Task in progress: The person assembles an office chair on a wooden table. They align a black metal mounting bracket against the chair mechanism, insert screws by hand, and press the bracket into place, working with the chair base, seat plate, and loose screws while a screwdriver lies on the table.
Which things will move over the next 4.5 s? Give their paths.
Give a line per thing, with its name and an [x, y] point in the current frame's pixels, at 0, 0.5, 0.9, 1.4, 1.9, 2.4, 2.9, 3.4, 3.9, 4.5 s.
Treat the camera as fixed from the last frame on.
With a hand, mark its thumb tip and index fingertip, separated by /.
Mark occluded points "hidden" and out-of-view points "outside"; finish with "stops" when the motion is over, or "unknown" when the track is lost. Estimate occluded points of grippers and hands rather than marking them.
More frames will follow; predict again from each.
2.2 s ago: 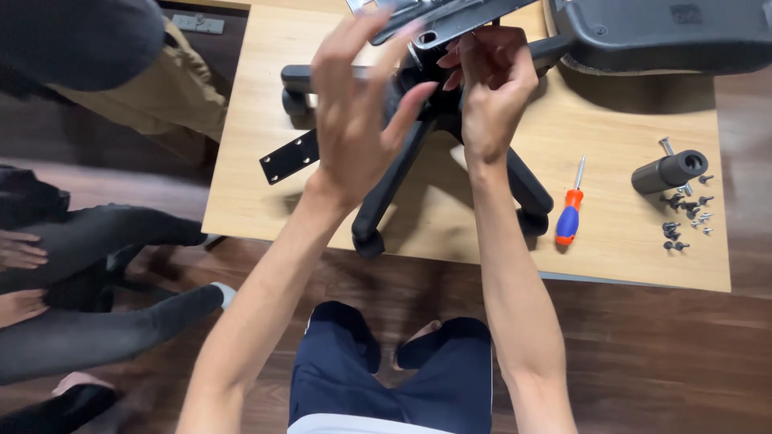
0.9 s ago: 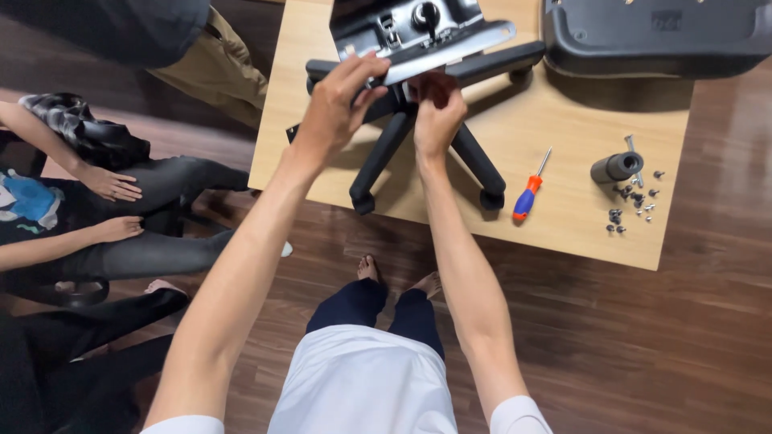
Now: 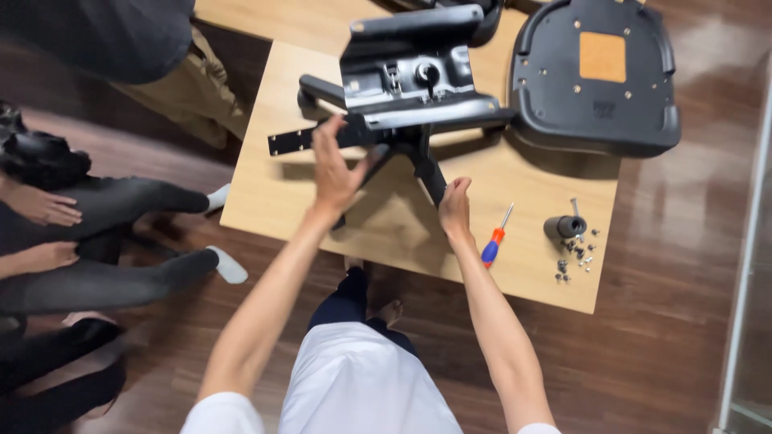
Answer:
black office chair base with metal seat mechanism: [413, 121] [416, 130] [419, 134] [417, 134] [409, 148] [402, 130] [385, 103] [379, 95] [372, 98] [377, 101]
small silver screw: hidden [449, 191] [445, 191] [446, 193] [451, 220] hidden hidden hidden hidden hidden
left hand: [375, 149]/[340, 116] [391, 154]/[340, 113] [376, 188]/[360, 139] [353, 177]/[372, 137] [359, 215]/[371, 163] [364, 213]/[368, 151] [368, 200]/[363, 138] [375, 189]/[362, 128] [375, 186]/[360, 133] [386, 191]/[367, 139]
right hand: [454, 182]/[457, 182] [458, 185]/[460, 186] [454, 187]/[456, 189] [454, 191]/[458, 194] [459, 218]/[466, 222] [456, 190]/[466, 191] [440, 148]/[451, 142] [428, 93]/[437, 88] [418, 75]/[425, 77] [424, 80]/[431, 75]

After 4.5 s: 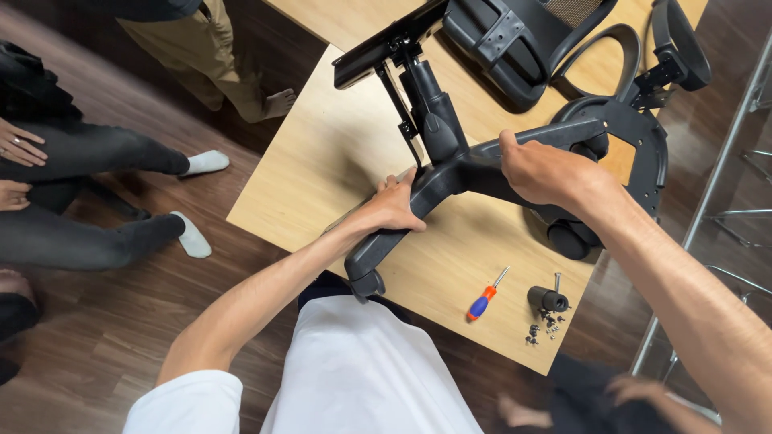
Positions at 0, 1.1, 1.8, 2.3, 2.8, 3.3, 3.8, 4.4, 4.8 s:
black office chair base with metal seat mechanism: [446, 147] [434, 149] [430, 156] [434, 163] [453, 182] [463, 178] [447, 161] [438, 149] [434, 146]
small silver screw: hidden hidden hidden hidden [464, 150] [398, 160] [398, 172] [386, 160] [377, 150]
left hand: [419, 229]/[410, 167] [421, 227]/[408, 179] [426, 231]/[415, 195] [436, 209]/[413, 198] [425, 196]/[412, 201] [425, 201]/[414, 192] [396, 173]/[411, 185] [381, 160]/[395, 169] [381, 159]/[388, 162]
right hand: [516, 162]/[521, 156] [499, 140]/[502, 143] [486, 133]/[485, 134] [485, 130]/[489, 134] [471, 139]/[473, 138] [408, 160]/[404, 159] [401, 172]/[401, 176] [386, 159]/[389, 158] [379, 159]/[376, 151]

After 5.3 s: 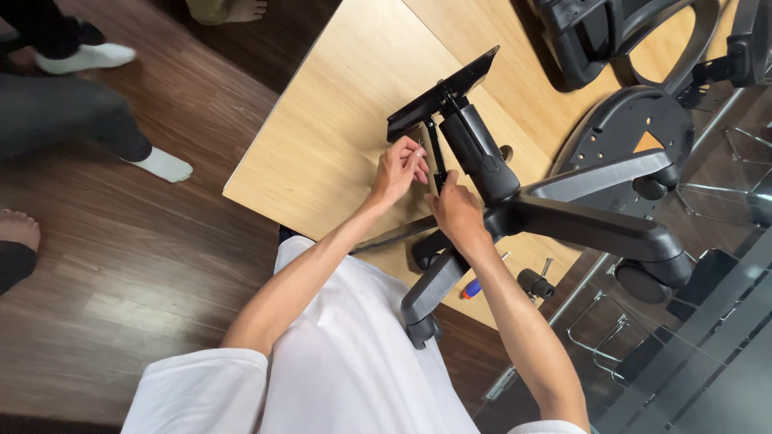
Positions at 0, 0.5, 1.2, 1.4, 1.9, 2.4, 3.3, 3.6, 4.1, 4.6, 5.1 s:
black office chair base with metal seat mechanism: [497, 184] [492, 185] [481, 193] stops
small silver screw: [421, 151] [428, 148] [424, 151] [424, 153] [431, 163] [424, 165] [414, 145] [413, 141] [418, 125] stops
left hand: [420, 149]/[421, 154] [428, 143]/[433, 150] [423, 148]/[425, 154] [425, 152]/[425, 152] [427, 162]/[430, 162] [418, 170]/[421, 166] [410, 146]/[416, 146] [401, 136]/[406, 134] [387, 106]/[393, 88] [383, 104]/[394, 83] [380, 110]/[399, 74]
right hand: [429, 193]/[451, 181] [432, 199]/[446, 184] [428, 207]/[442, 188] [434, 207]/[450, 191] [439, 164]/[422, 181] [431, 162]/[424, 175] [420, 142]/[409, 150] [419, 139]/[418, 140] [426, 125]/[423, 127] stops

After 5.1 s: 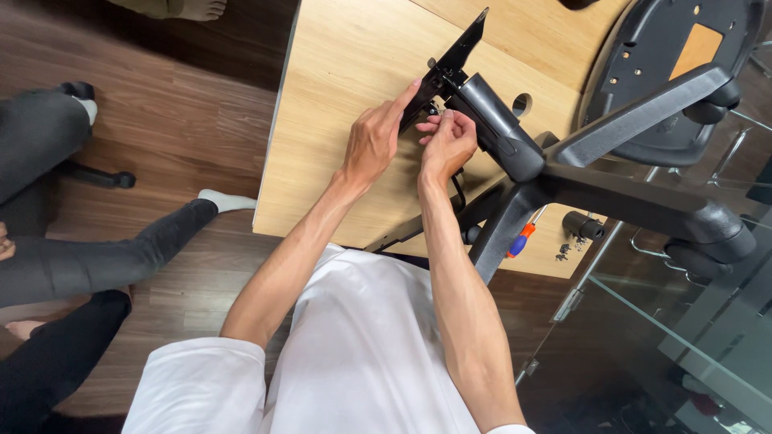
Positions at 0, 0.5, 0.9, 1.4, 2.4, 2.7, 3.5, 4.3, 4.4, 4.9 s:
black office chair base with metal seat mechanism: [523, 165] [523, 165] [525, 162] [524, 162] [522, 154] [520, 156] [511, 151] [508, 145] stops
small silver screw: [440, 110] [440, 112] [440, 110] [438, 100] hidden hidden [434, 118] [423, 93] stops
left hand: [397, 116]/[413, 76] [395, 116]/[413, 76] [394, 115]/[412, 74] [393, 116]/[410, 74] [420, 135]/[419, 119] [424, 111]/[436, 106] [413, 104]/[433, 108] [403, 106]/[413, 119] [404, 106]/[414, 118] [401, 102]/[423, 112]
right hand: [449, 110]/[447, 112] [449, 112]/[444, 115] [448, 111]/[443, 114] [444, 97]/[438, 102] [453, 123]/[452, 127] [459, 147]/[465, 149] [438, 115]/[438, 119] [429, 95]/[425, 100] stops

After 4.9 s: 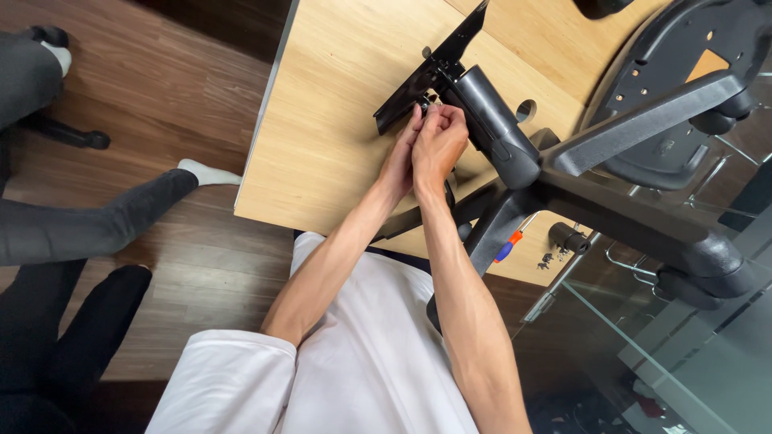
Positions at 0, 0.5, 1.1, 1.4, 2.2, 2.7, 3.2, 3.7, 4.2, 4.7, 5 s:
black office chair base with metal seat mechanism: [519, 170] [513, 170] [511, 174] [509, 174] [508, 175] [511, 180] [526, 216] [529, 206] [549, 226] [576, 260] [600, 284]
left hand: [412, 109]/[433, 122] [416, 107]/[439, 115] [419, 110]/[440, 120] [419, 108]/[441, 121] [414, 105]/[436, 113] [413, 108]/[434, 111] [371, 132]/[359, 114] [395, 91]/[390, 89] [411, 95]/[406, 98] [420, 83]/[422, 78] [447, 98]/[473, 87]
right hand: [436, 104]/[433, 111] [435, 107]/[439, 108] [440, 108]/[441, 107] [445, 106]/[439, 110] [431, 108]/[430, 109] [433, 128]/[444, 110] [554, 192]/[595, 165] [562, 223]/[630, 222] [607, 268]/[650, 258] [624, 297]/[668, 285] [602, 308]/[641, 282]

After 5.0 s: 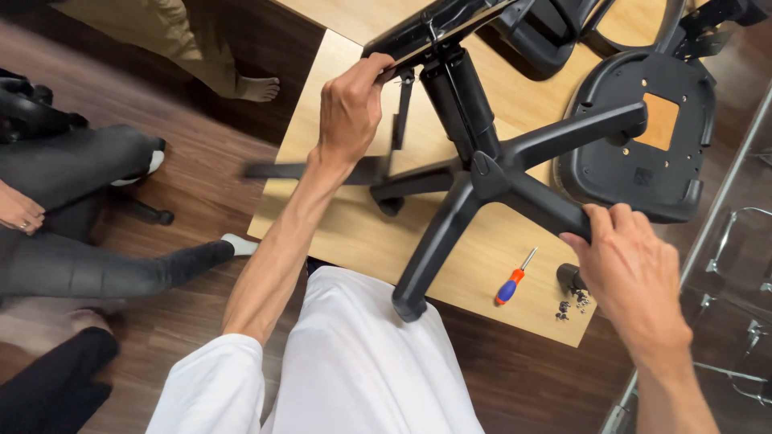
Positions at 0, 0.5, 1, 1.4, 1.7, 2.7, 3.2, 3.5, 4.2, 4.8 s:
black office chair base with metal seat mechanism: [479, 151] [516, 171] [507, 162] [504, 163] [504, 168] [503, 159] [498, 168] [486, 151] [483, 131] [489, 152]
left hand: [374, 76]/[388, 65] [440, 92]/[458, 81] [456, 132]/[480, 117] [480, 168]/[502, 150] [483, 178]/[505, 162] [454, 144]/[489, 134] [440, 128]/[474, 120] [424, 94]/[432, 91] [432, 12]/[439, 22] [481, 41]/[480, 52]
right hand: [561, 239]/[592, 209] [554, 255]/[577, 235] [513, 237]/[532, 222] [488, 234]/[505, 223] [483, 230]/[499, 220] [433, 236]/[442, 226] [485, 231]/[515, 214] [477, 231]/[490, 222] [446, 226]/[459, 223] [409, 244]/[428, 245]

